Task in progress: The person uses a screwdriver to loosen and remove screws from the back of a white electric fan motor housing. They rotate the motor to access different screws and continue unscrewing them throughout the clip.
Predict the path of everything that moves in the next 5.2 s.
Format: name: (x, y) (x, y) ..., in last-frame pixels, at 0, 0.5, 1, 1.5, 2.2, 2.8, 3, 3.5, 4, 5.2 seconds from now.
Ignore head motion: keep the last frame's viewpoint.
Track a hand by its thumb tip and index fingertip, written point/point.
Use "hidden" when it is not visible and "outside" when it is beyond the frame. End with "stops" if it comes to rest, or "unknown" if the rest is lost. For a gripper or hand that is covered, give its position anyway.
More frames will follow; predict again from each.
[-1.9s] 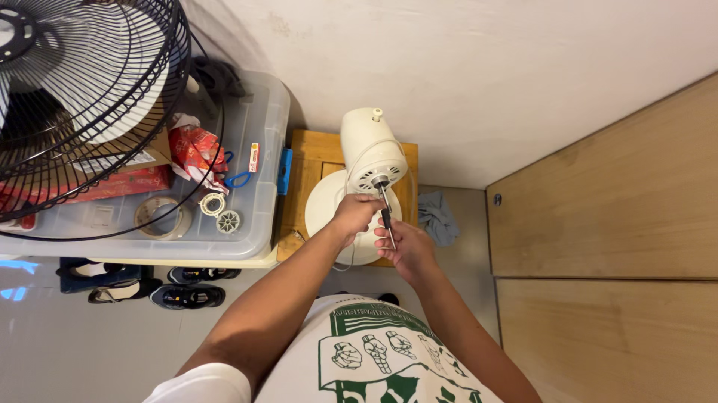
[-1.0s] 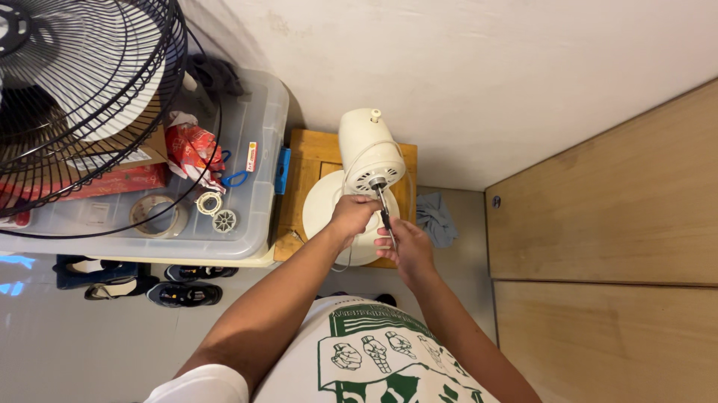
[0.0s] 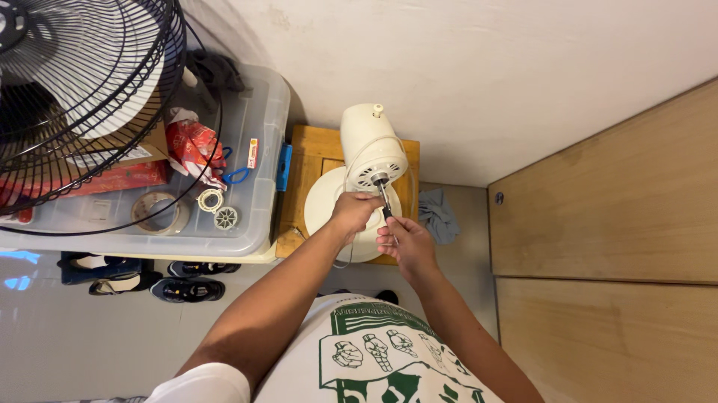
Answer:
left hand: (382, 200)/(380, 206) (384, 202)/(383, 209) (387, 200)/(382, 210) (384, 201)/(381, 210) (383, 200)/(383, 207) (382, 198)/(383, 204) (383, 199)/(383, 206) (382, 199)/(382, 206) (383, 195)/(383, 204) (376, 185)/(376, 187)

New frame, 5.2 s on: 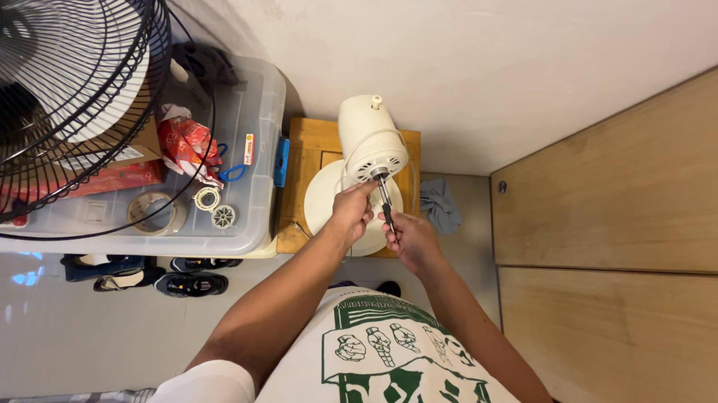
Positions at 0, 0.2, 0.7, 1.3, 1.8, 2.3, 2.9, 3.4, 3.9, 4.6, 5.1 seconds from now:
black-handled screwdriver: (387, 213) (388, 210) (389, 209) (390, 211) (390, 211) (390, 211) (390, 212) (387, 212) (391, 214) (389, 203) (407, 199)
right hand: (393, 212)/(381, 218) (390, 212)/(386, 215) (393, 214)/(390, 209) (391, 207)/(382, 211) (395, 203)/(384, 208) (396, 203)/(383, 206) (397, 207)/(384, 205) (394, 209)/(382, 206) (398, 204)/(388, 207) (391, 211)/(389, 205) (393, 184)/(386, 182)

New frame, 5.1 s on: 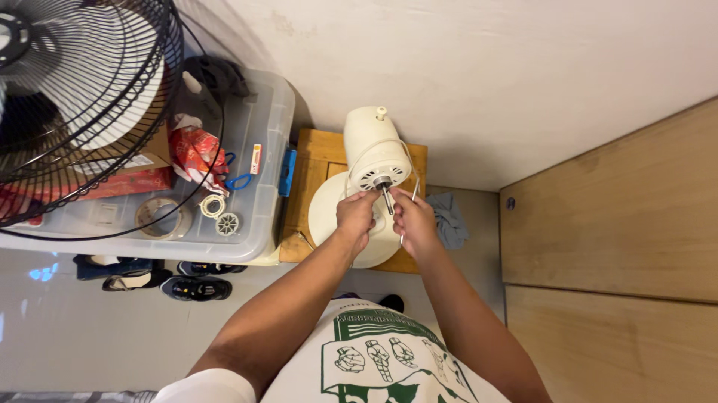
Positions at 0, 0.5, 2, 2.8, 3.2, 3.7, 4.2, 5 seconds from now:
black-handled screwdriver: (409, 210) (402, 205) (393, 237) (384, 259) (371, 259) (397, 252) (402, 224) (422, 226)
round white vented motor cover: (381, 176) (381, 176) (381, 176) (381, 176) (381, 176) (381, 176) (382, 181) (392, 185)
white power cord: hidden hidden (309, 245) (309, 245) (309, 245) (309, 245) (332, 252) (356, 257)
left hand: (379, 190)/(377, 195) (377, 190)/(376, 196) (377, 224)/(372, 226) (232, 218)/(239, 219) (229, 203)/(232, 206) (263, 205)/(268, 205) (370, 112)/(364, 112) (369, 119)/(373, 135)
right hand: (396, 195)/(390, 192) (389, 192)/(386, 188) (387, 221)/(384, 227) (376, 245)/(370, 249) (364, 243)/(358, 248) (397, 230)/(384, 236) (393, 209)/(387, 208) (403, 214)/(400, 213)

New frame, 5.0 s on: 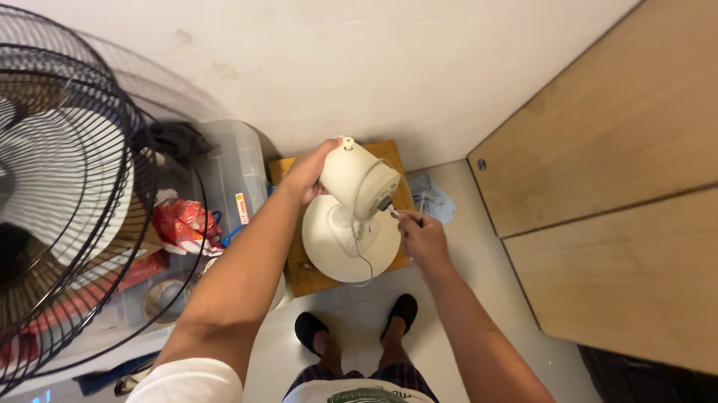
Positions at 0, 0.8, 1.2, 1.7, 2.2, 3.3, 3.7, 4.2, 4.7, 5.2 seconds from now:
black-handled screwdriver: (421, 223) (414, 129) (395, 116) (383, 132) (424, 136) (418, 168) (419, 169) (418, 167) (422, 153) (422, 140)
white fan body with motor housing and base: (355, 196) (363, 192) (375, 193) (386, 204) (385, 202) (384, 198) (384, 201) stops
round white vented motor cover: (380, 195) (388, 163) (389, 150) (387, 166) (388, 164) (386, 155) (385, 153) (387, 153) (390, 154) (387, 135)
white power cord: (369, 278) (357, 270) (375, 251) (347, 172) (347, 171) (373, 251) (373, 254) (374, 256) (380, 256) (380, 256)
left hand: (338, 139)/(347, 153) (324, 172)/(338, 183) (351, 186)/(364, 189) (377, 208)/(384, 211) (377, 196)/(360, 203) (393, 168)/(371, 183) (393, 169)/(367, 173) (392, 159)/(365, 161) (393, 162)/(372, 166) (381, 136)/(370, 147)
right hand: (399, 217)/(396, 217) (401, 138)/(404, 147) (380, 134)/(390, 135) (376, 151)/(377, 145) (402, 137)/(403, 141) (401, 163)/(402, 165) (401, 164)/(398, 165) (409, 162)/(399, 170) (406, 157)/(401, 145) (402, 142)/(407, 139)

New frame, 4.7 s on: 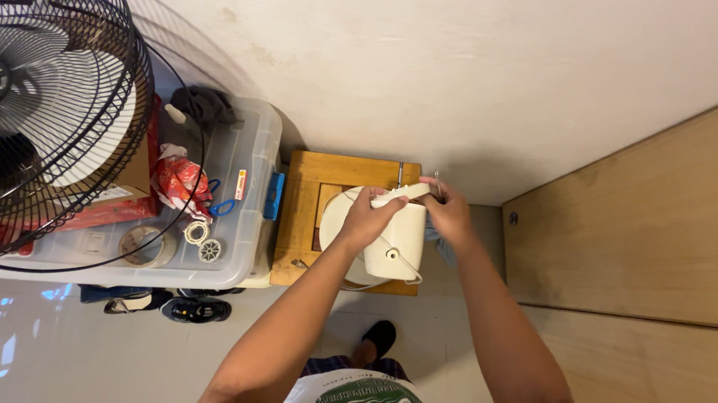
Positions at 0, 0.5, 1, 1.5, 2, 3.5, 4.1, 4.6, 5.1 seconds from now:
black-handled screwdriver: (440, 195) (443, 183) (444, 150) (345, 157) (285, 166) (433, 313) (462, 280) (362, 235) (461, 276)
white fan body with motor housing and base: (387, 238) (387, 238) (387, 238) (387, 238) (387, 238) (383, 238) (398, 243) (406, 248) (402, 252)
round white vented motor cover: (401, 194) (401, 175) (395, 139) (239, 169) (209, 167) (227, 168) stops
white power cord: (361, 288) (361, 288) (361, 288) (361, 288) (361, 288) (361, 288) (439, 253) (347, 228) (328, 150)
left hand: (404, 200)/(384, 195) (398, 171)/(387, 175) (375, 139)/(358, 140) (255, 186)/(264, 195) (192, 250)/(203, 252) (373, 283)/(370, 252) (375, 297)/(365, 269) (358, 279)/(359, 281) (342, 158)/(349, 161)
right hand: (422, 194)/(421, 179) (421, 179)/(427, 177) (419, 144)/(432, 139) (313, 163)/(324, 180) (264, 168)/(272, 181) (412, 304)/(434, 292) (443, 272)/(444, 273) (341, 232)/(342, 233) (444, 267)/(439, 264)

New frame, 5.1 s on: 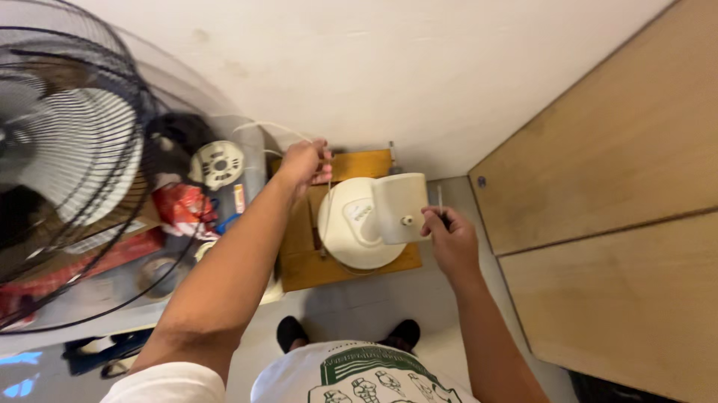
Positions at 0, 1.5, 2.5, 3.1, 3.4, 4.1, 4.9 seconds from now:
black-handled screwdriver: (444, 219) (421, 213) (436, 241) (398, 278) (401, 271) stops
white power cord: (305, 141) (300, 120) stops
left hand: (320, 145)/(326, 147) (394, 187)/(388, 207) (394, 183)/(386, 205) (403, 186)/(362, 168) (403, 186)/(371, 177) (403, 186)/(367, 175) (405, 187)/(366, 175)
right hand: (428, 215)/(423, 215) (401, 184)/(402, 212) (437, 228)/(421, 235) (401, 267)/(387, 262) (405, 261)/(388, 262) (398, 257)/(394, 262) (393, 251)/(390, 253)

